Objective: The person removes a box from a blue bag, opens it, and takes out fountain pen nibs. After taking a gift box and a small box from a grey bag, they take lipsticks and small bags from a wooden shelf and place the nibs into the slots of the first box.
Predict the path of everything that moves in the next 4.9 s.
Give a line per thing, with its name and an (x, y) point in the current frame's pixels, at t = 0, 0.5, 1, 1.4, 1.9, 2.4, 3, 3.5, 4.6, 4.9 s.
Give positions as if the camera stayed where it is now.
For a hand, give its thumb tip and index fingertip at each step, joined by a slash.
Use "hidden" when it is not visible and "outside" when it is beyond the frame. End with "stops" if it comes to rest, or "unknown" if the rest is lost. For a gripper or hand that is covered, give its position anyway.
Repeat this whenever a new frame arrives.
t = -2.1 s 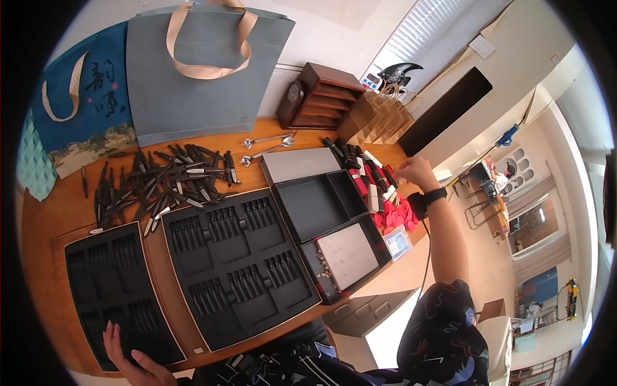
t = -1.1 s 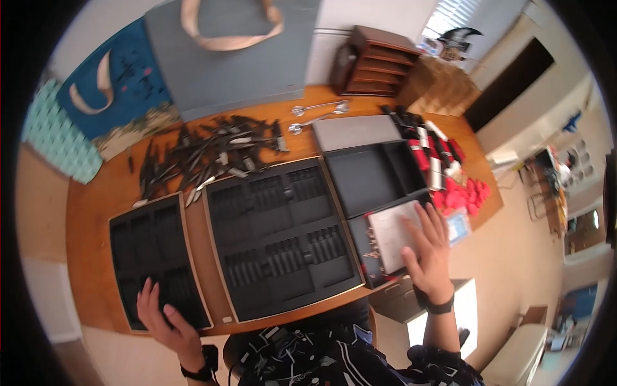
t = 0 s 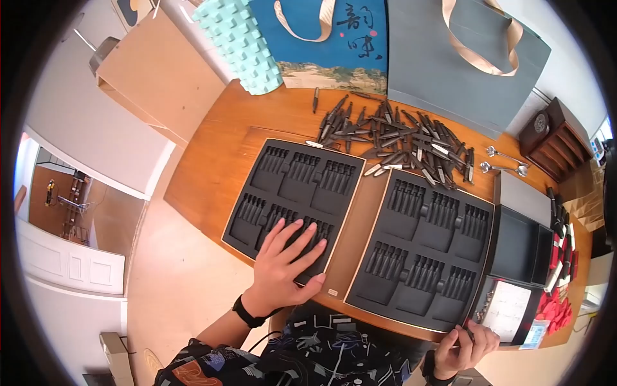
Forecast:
black pen nib with silver end: hidden hidden hidden (349, 128) (324, 130) (298, 123) (252, 154) (259, 158) (252, 163) (250, 163)
left hand: (319, 274)/(324, 245) (314, 260)/(316, 231) (349, 140)/(350, 125) (344, 131)/(350, 123) (305, 131)/(314, 123) (271, 131)/(279, 124) (233, 175)/(235, 165) (244, 175)/(247, 168) (246, 197)/(245, 181) (250, 206)/(247, 186)
right hand: (459, 331)/(461, 330) (462, 329)/(463, 329) (461, 330)/(461, 329) (458, 330)/(460, 329) (503, 333)/(508, 324) (305, 132)/(301, 115) (273, 145)/(269, 141) (288, 151)/(274, 149) (282, 156)/(264, 151) (281, 157)/(263, 149)

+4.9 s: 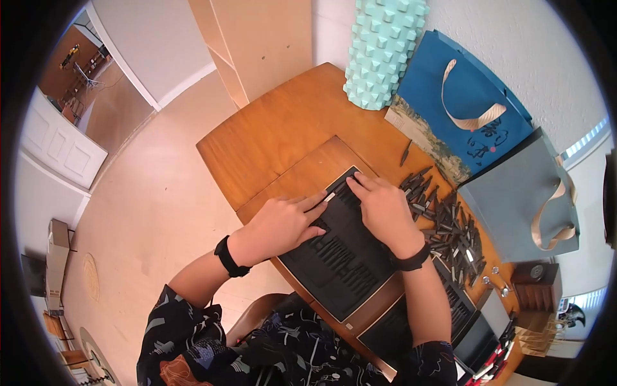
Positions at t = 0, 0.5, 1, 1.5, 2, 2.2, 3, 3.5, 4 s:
black pen nib with silver end: hidden hidden hidden (439, 204) (439, 188) (425, 189) (350, 186) (348, 188) (345, 194)
left hand: (321, 233)/(322, 208) (325, 234)/(323, 203) (331, 229)/(327, 201) (418, 215)/(419, 206) (416, 204)/(415, 202) (401, 192)/(402, 189) (337, 201)/(335, 199) (337, 204)/(331, 203) (332, 219)/(331, 202)
right hand: (366, 201)/(353, 181) (359, 203)/(350, 182) (422, 182)/(418, 168) (440, 204)/(440, 196) (442, 189)/(441, 184) (438, 189)/(434, 184) (365, 203)/(361, 182) (359, 207)/(356, 187) (359, 205)/(354, 189)

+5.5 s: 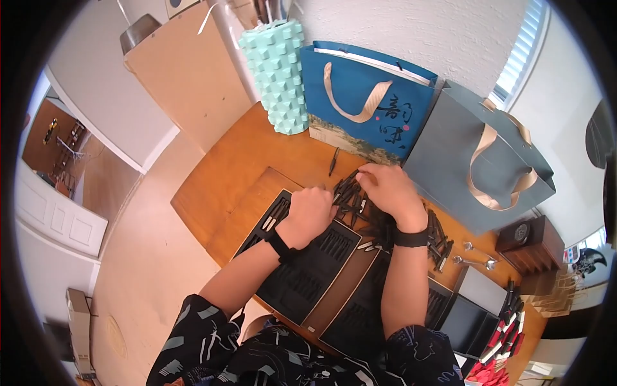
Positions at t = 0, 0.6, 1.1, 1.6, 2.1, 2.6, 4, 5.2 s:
black pen nib with silver end: (345, 187) (329, 186) (285, 203) (282, 214) stops
black pen nib with silver end: hidden hidden hidden hidden hidden hidden (354, 184) (288, 216)
left hand: (333, 207)/(323, 204) (306, 195)/(305, 192) (269, 213)/(271, 209) (269, 229)/(272, 222) (266, 236)/(272, 225) (267, 238)/(274, 228) (347, 207)/(345, 203) (271, 231)/(273, 226)
right hand: (362, 175)/(363, 173) (351, 188)/(345, 175) (314, 201)/(316, 197) (298, 222)/(298, 213) (297, 221)/(295, 218) (292, 223)/(295, 220) (362, 189)/(366, 183) (303, 217)/(306, 212)

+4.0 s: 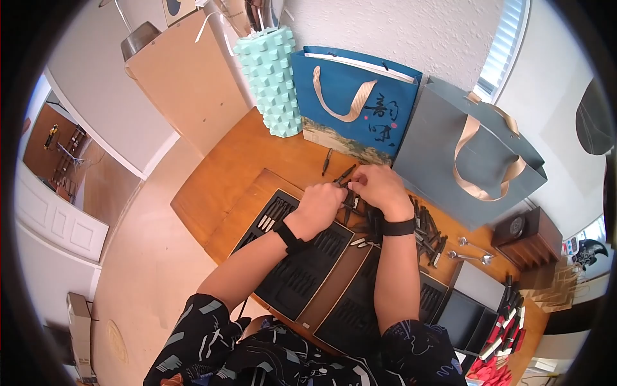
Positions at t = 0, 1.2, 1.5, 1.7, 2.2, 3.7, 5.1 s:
black pen nib with silver end: (346, 182) (281, 213) (279, 214) (278, 216) (279, 216) hidden (281, 215)
black pen nib with silver end: hidden hidden hidden hidden hidden (318, 186) (279, 220)
left hand: (340, 205)/(338, 200) (266, 228)/(267, 223) (268, 232)/(269, 229) (269, 234)/(270, 230) (267, 237)/(271, 231) (307, 194)/(310, 192) (269, 237)/(277, 227)
right hand: (353, 186)/(357, 181) (296, 214)/(299, 210) (291, 221)/(292, 217) (293, 221)/(293, 221) (292, 220)/(295, 220) (335, 176)/(335, 175) (291, 228)/(295, 226)

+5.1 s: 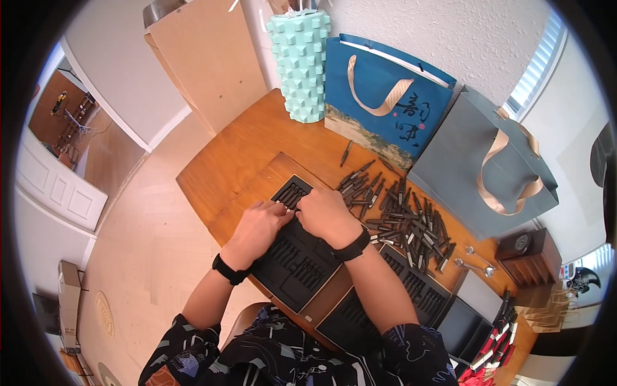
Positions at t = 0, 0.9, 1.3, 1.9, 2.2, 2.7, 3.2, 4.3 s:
black pen nib with silver end: hidden hidden (368, 170) (377, 171) (342, 182) (299, 206) (310, 206) (306, 212)
left hand: (281, 223)/(291, 214) (288, 228)/(292, 218) (365, 194)/(360, 190) (370, 179)/(363, 175) (345, 188)/(345, 178) (289, 215)/(289, 210) (301, 216)/(298, 216) (292, 229)/(295, 219)
right hand: (304, 217)/(308, 215) (338, 174)/(346, 177) (381, 161)/(384, 165) (384, 157)/(385, 162) (351, 160)/(354, 167) (328, 189)/(332, 193) (325, 202)/(326, 202) (322, 211)/(322, 209)

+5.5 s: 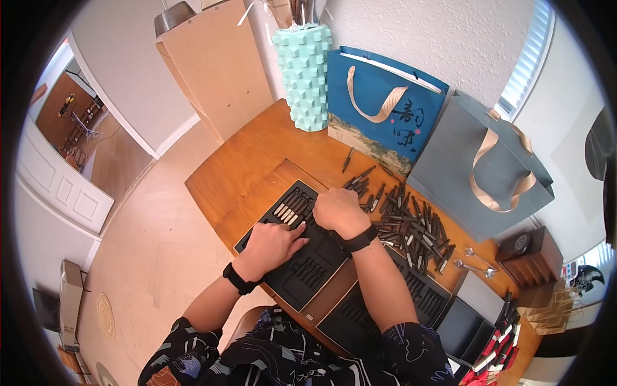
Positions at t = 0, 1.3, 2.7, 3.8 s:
black pen nib with silver end: hidden (362, 177) (330, 188) (313, 209)
left hand: (306, 242)/(301, 228) (353, 201)/(346, 196) (312, 199)/(315, 191) (301, 222)/(302, 218)
right hand: (324, 212)/(324, 212) (370, 165)/(373, 169) (344, 183)/(342, 184) (334, 203)/(330, 205)

